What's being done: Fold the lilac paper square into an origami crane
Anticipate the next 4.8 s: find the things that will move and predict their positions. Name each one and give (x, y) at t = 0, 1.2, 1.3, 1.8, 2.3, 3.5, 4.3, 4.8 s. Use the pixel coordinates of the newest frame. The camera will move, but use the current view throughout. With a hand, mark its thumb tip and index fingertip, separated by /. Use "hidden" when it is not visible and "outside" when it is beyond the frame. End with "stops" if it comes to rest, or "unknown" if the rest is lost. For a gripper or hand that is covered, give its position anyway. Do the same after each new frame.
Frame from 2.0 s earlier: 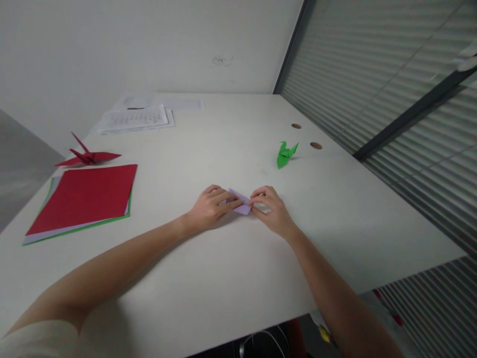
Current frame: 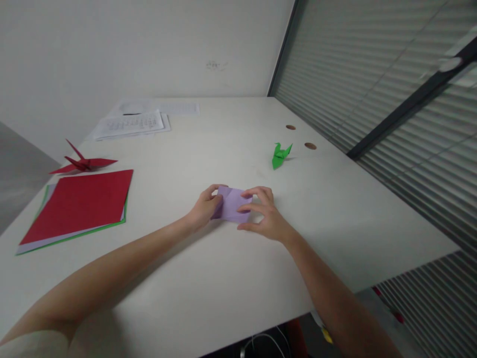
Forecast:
lilac origami paper: (233, 205) (235, 212) (236, 212) (237, 208) (239, 217) (246, 218) (248, 203) (253, 204)
left hand: (225, 197)/(227, 189) (226, 211)/(231, 205) (226, 212)/(236, 207) (235, 223)/(238, 208) (225, 214)/(236, 206) (231, 193)/(241, 195) (231, 213)/(238, 189) (227, 206)/(237, 187)
right hand: (236, 227)/(237, 214) (241, 220)/(239, 223) (242, 216)/(242, 219) (246, 214)/(243, 217) (252, 208)/(245, 209) (251, 210)/(250, 211) (272, 195)/(242, 190) (263, 211)/(242, 196)

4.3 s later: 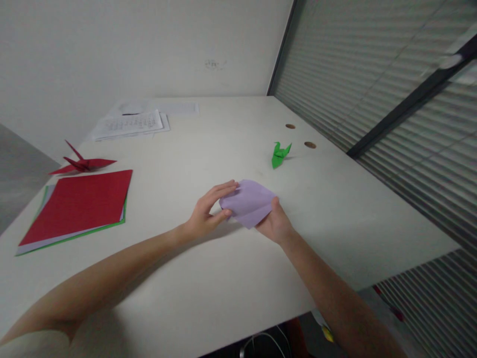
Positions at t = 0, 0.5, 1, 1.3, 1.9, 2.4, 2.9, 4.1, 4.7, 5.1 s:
lilac origami paper: (248, 203) (253, 204) (251, 206) (251, 204) (241, 195) (239, 200) (242, 206) (233, 207) (231, 219) (234, 222)
left hand: (231, 213)/(238, 189) (227, 205)/(237, 187) (226, 204)/(236, 190) (231, 208)/(231, 183) (233, 206)/(232, 181) (238, 210)/(234, 185) (240, 213)/(239, 193) (231, 201)/(231, 186) (231, 216)/(242, 194) (235, 226)/(240, 191)
right hand: (272, 195)/(242, 190) (264, 211)/(242, 196) (253, 221)/(239, 196) (254, 209)/(242, 191) (244, 203)/(245, 196) (237, 209)/(232, 209) (243, 202)/(243, 205) (242, 203)/(244, 203) (234, 218)/(235, 209) (239, 219)/(231, 211)

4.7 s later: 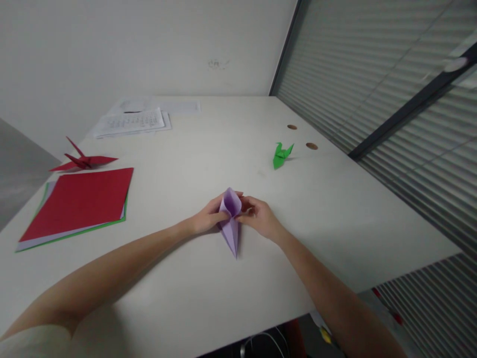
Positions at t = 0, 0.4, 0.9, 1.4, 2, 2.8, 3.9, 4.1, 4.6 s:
lilac origami paper: (231, 219) (234, 221) (239, 217) (240, 220) (242, 224) (235, 216) (235, 226) (234, 224) (238, 220)
left hand: (231, 216)/(242, 194) (235, 226)/(240, 190) (233, 214)/(236, 192) (233, 214)/(243, 198) (233, 223)/(243, 212) (232, 208)/(235, 203) (228, 218)/(233, 213) (231, 216)/(230, 208) (242, 204)/(234, 209)
right hand: (234, 218)/(235, 209) (239, 219)/(232, 210) (248, 211)/(240, 205) (247, 213)/(238, 203) (251, 218)/(241, 213) (247, 217)/(240, 210) (239, 213)/(241, 217) (238, 212)/(238, 207) (241, 206)/(243, 214)

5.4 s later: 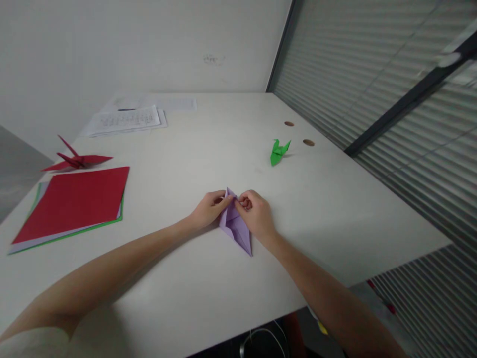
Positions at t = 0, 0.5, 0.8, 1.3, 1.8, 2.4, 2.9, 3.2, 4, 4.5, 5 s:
lilac origami paper: (236, 223) (237, 223) (240, 228) (236, 226) (224, 218) (236, 207) (238, 206) (239, 206) (240, 204) (241, 204) (239, 208)
left hand: (235, 196)/(231, 206) (233, 195)/(231, 207) (237, 200)/(232, 213) (235, 198)/(234, 208) (226, 188)/(226, 196) (221, 190)/(219, 198) (237, 214)/(232, 209) (236, 223)/(240, 216) (237, 227)/(240, 215) (237, 225)/(240, 216) (239, 231)/(232, 223)
right hand: (237, 202)/(239, 204) (236, 201)/(239, 204) (237, 198)/(236, 201) (236, 196)/(235, 199) (232, 214)/(232, 204) (241, 208)/(246, 205) (242, 206)/(242, 195) (242, 206)/(242, 196) (242, 205)/(244, 202) (244, 195)/(246, 192) (247, 192)/(248, 182)

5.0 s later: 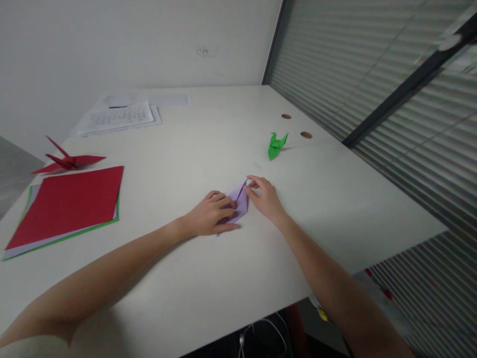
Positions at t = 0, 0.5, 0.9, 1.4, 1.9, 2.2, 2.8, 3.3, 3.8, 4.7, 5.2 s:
lilac origami paper: (238, 204) (237, 205) (232, 205) (230, 204) (232, 211) (233, 213) (232, 203) (232, 201) (230, 201) (230, 202) (238, 203)
left hand: (237, 227)/(231, 219) (236, 220)/(226, 216) (226, 216)/(220, 216) (228, 214)/(224, 215) (229, 216)/(225, 221) (232, 219)/(229, 221) (235, 213)/(239, 205) (234, 211)/(239, 205) (235, 212)/(239, 205) (220, 196)/(233, 178) (232, 210)/(237, 201)
right hand: (245, 187)/(245, 177) (251, 192)/(250, 189) (246, 204)/(241, 201) (240, 207)/(236, 203) (242, 208)/(244, 204) (243, 212)/(246, 208) (241, 209)/(240, 208) (242, 210)/(238, 205) (241, 210)/(240, 206) (249, 208)/(249, 208) (255, 203)/(255, 193)

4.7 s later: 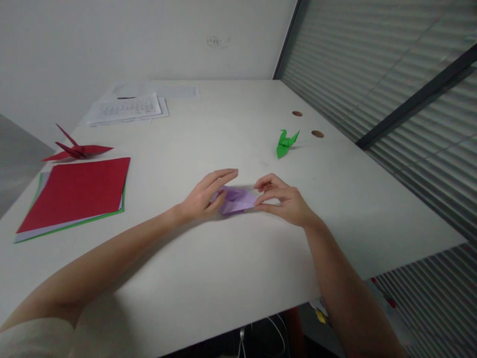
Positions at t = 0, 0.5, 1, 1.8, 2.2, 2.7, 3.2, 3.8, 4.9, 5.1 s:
lilac origami paper: (236, 200) (244, 201) (237, 203) (238, 205) (238, 204) (237, 205) (237, 204) (213, 218) (212, 228) (214, 228)
left hand: (225, 193)/(240, 175) (236, 208)/(242, 199) (232, 203)/(235, 198) (228, 208)/(242, 203) (228, 208)/(243, 203) (229, 208)/(243, 202) (228, 207)/(242, 199) (236, 199)/(236, 204) (240, 203)/(236, 212) (241, 203)/(235, 213)
right hand: (256, 207)/(255, 207) (261, 203)/(262, 191) (253, 201)/(250, 202) (257, 202)/(257, 204) (256, 199)/(254, 201) (252, 200)/(255, 201) (257, 200)/(255, 199) (245, 202)/(245, 204) (240, 203)/(243, 204) (240, 202)/(244, 204)

